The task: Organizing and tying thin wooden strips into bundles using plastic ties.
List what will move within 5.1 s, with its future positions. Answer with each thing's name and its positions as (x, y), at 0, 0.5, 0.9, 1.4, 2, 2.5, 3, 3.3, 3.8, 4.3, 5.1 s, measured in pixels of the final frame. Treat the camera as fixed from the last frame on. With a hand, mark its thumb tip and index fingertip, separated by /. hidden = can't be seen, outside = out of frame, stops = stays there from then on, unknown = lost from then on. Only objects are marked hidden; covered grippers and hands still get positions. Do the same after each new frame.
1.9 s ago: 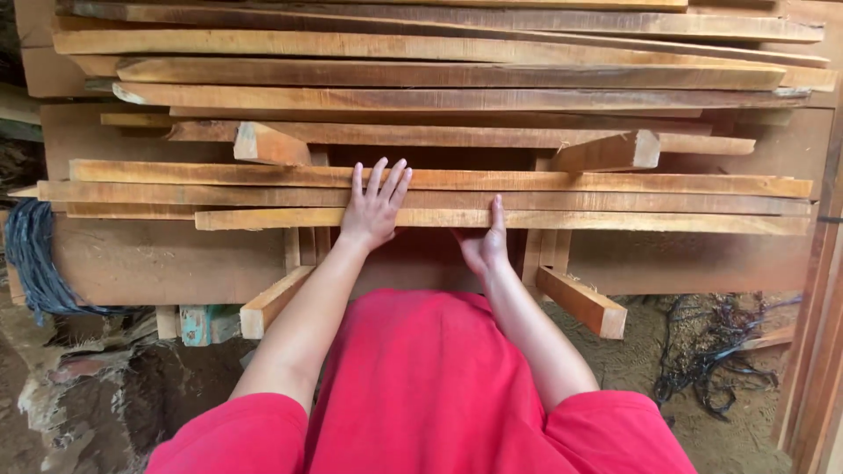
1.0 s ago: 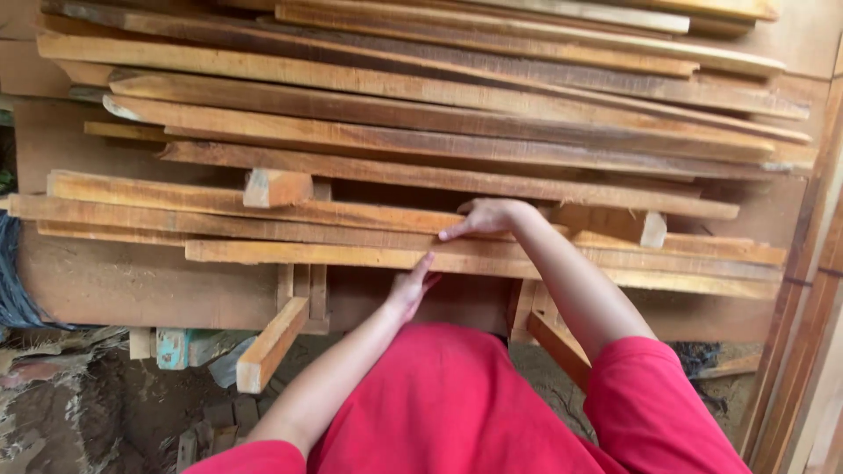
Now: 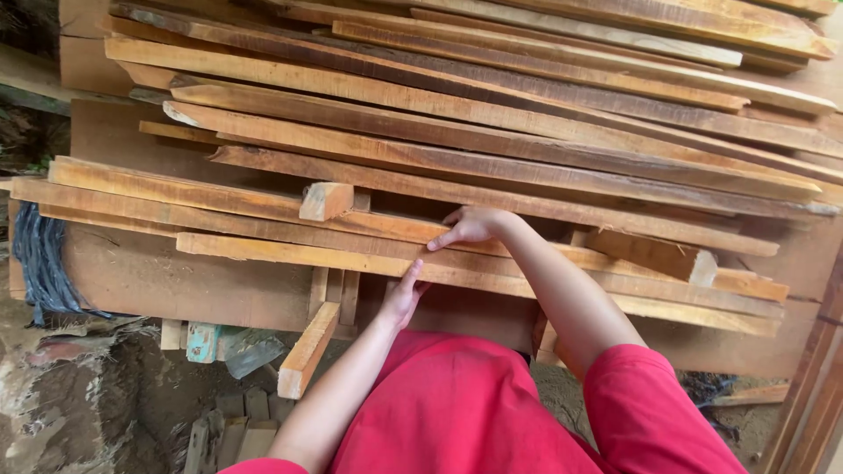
bundle of thin wooden strips: (429, 250) (443, 257) (447, 257) (444, 255) (443, 258) (447, 256) (446, 254) (448, 257) (449, 254) (458, 256) (439, 247)
left hand: (422, 261)/(413, 253) (413, 262)/(410, 256) (410, 251)/(415, 252) (417, 286)/(434, 224) (407, 278)/(434, 224) (406, 276)/(435, 221) (406, 274)/(436, 220) (411, 275)/(438, 223) (420, 275)/(444, 221) (424, 279)/(447, 222) (309, 267)/(301, 220)
right hand: (432, 247)/(447, 229) (430, 305)/(456, 231) (448, 296)/(469, 228) (446, 297)/(463, 228) (457, 296)/(473, 234) (454, 291)/(471, 233) (449, 288)/(462, 239) (453, 286)/(464, 243) (451, 282)/(467, 239) (454, 283)/(468, 239) (390, 293)/(390, 268)

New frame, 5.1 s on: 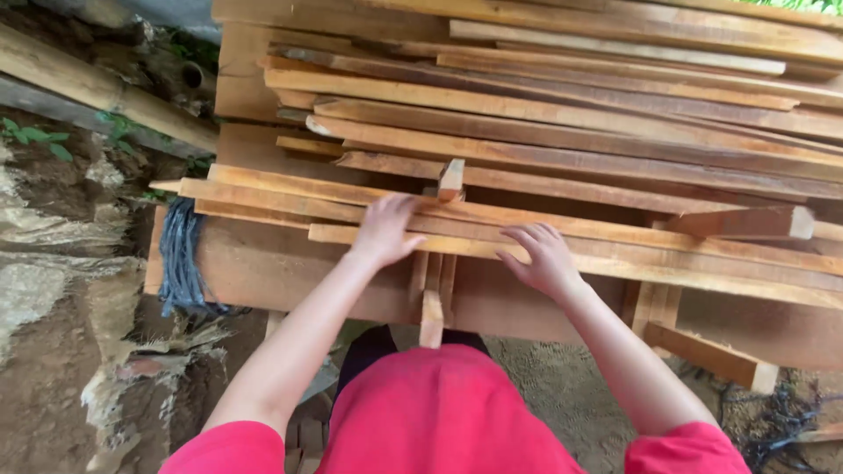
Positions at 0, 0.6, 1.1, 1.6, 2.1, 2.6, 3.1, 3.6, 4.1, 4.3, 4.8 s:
dark plastic tie: hidden hidden hidden hidden (236, 267) (304, 258) (405, 217) (421, 228) (407, 225) (409, 221) (434, 232)
left hand: (424, 240)/(419, 199) (345, 241)/(331, 201) (328, 242)/(320, 210) (232, 252)/(226, 248) (243, 266)/(239, 265) (330, 289)/(327, 285) (353, 264)/(354, 262) (352, 263)/(382, 251) (363, 262)/(386, 248) (368, 261)/(389, 250) (369, 256)/(383, 242)
right hand: (500, 256)/(501, 232) (345, 248)/(350, 195) (358, 239)/(363, 186) (350, 219)/(370, 185) (268, 270)/(264, 252) (291, 257)/(288, 246) (364, 180)/(359, 171) (361, 201)/(381, 207) (336, 213)/(375, 210) (347, 208)/(376, 205) (363, 190)/(392, 206)

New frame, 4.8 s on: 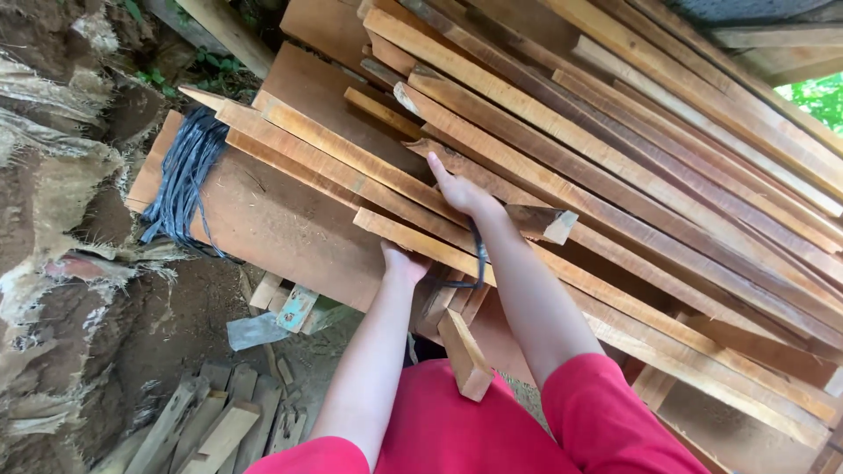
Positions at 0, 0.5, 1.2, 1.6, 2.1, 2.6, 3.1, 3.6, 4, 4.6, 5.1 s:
bundle of thin wooden strips: (551, 283) (551, 283) (551, 283) (551, 283) (551, 283) (664, 300) (641, 292) (633, 286) stops
dark plastic tie: (474, 230) (485, 228) (480, 235) (501, 245) (504, 244) (497, 233) (485, 216) (487, 212) (497, 179) (503, 184) (509, 186)
left hand: (389, 225)/(408, 216) (384, 214)/(403, 207) (433, 262)/(432, 258) (433, 285)/(441, 284) (479, 253)/(486, 253) (487, 211)/(495, 227) (483, 213)/(493, 219) (486, 219)/(493, 206) (503, 257)/(508, 271) (516, 166)/(504, 175) (499, 195)/(477, 164)
right hand: (430, 155)/(441, 184) (438, 153)/(460, 178) (492, 233)/(483, 213) (492, 220)/(492, 217) (511, 216)/(505, 213) (519, 224)/(510, 213) (489, 206)/(485, 175) (497, 208)/(489, 202) (503, 182)/(497, 180) (499, 197)/(503, 199) (504, 187)/(508, 207)

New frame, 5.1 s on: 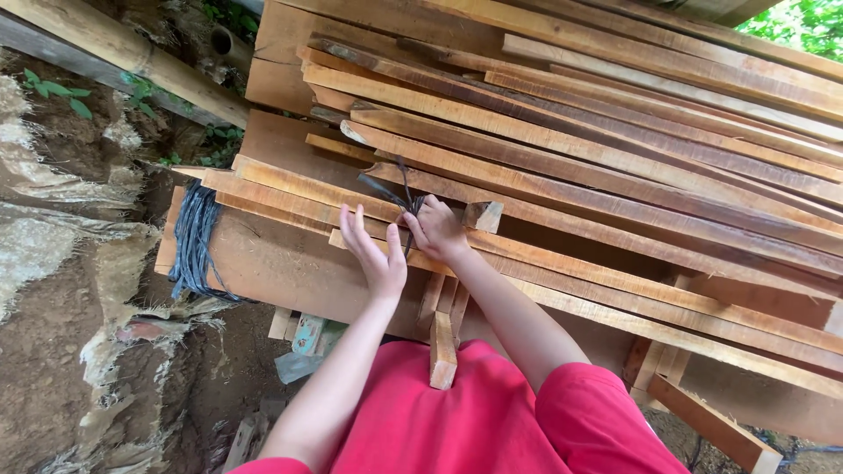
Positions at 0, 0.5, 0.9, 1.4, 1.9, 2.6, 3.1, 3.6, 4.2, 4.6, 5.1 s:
dark plastic tie: (412, 211) (409, 218) (404, 224) (406, 225) (404, 224) (404, 223) (406, 216) (412, 217) (420, 229) (409, 230) (409, 228)
left hand: (394, 225)/(362, 203) (399, 198)/(409, 201) (400, 232)/(407, 220) (414, 228)/(411, 223) (409, 225)/(407, 224) (402, 219)/(399, 223) (408, 213)/(407, 218) (406, 222)/(414, 231) (418, 227)/(417, 245) (409, 250)/(383, 211) (393, 259)/(399, 232)
right hand: (405, 214)/(419, 228) (409, 209)/(414, 224) (406, 207)/(413, 222) (403, 212)/(407, 194) (416, 219)/(407, 216) (409, 224)/(406, 217) (414, 204)/(412, 207) (415, 197)/(414, 201) (421, 200)/(418, 209) (419, 195)/(418, 206) (418, 193)/(415, 207)

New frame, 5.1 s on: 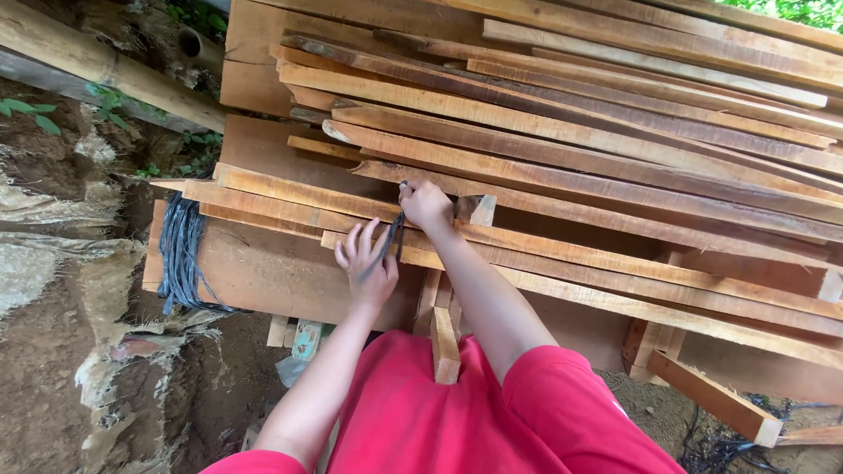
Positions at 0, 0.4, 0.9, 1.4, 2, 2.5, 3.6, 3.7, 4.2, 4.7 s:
left hand: (388, 256)/(391, 229) (380, 234)/(395, 222) (401, 222)/(395, 213) (387, 232)/(404, 220) (405, 227)/(402, 218) (403, 210)/(402, 200) (410, 235)/(384, 204) (401, 232)/(387, 207) (397, 206)/(398, 216) (412, 218)/(406, 228)

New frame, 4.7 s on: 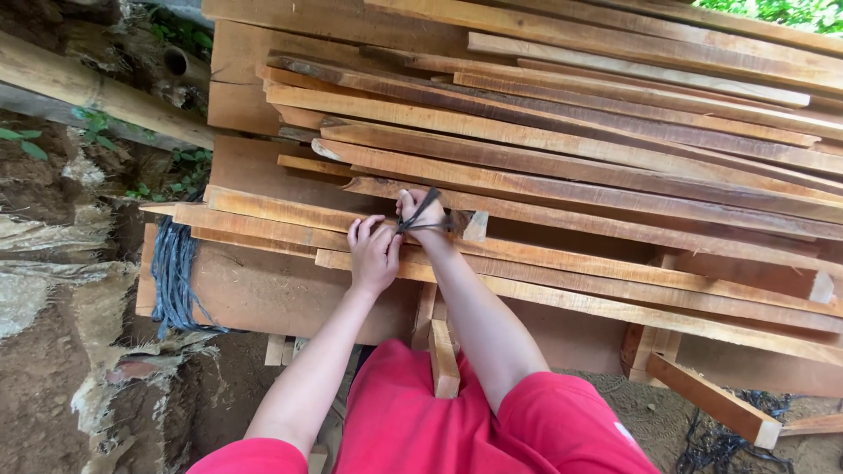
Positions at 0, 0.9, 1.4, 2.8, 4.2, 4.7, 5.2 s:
dark plastic tie: (402, 226) (395, 222) (394, 206) (396, 212) (397, 214) (403, 219) (403, 223)
left hand: (402, 234)/(397, 243) (388, 221)/(393, 228) (400, 197)/(397, 200) (398, 217)/(394, 217) (397, 205)/(392, 209) (397, 193)/(395, 196) (386, 218)/(374, 201)
right hand: (400, 192)/(397, 207) (399, 213)/(399, 214) (396, 220)/(394, 217) (402, 216)/(394, 208) (404, 219)/(410, 219) (410, 238)/(416, 236) (401, 235)/(420, 239)

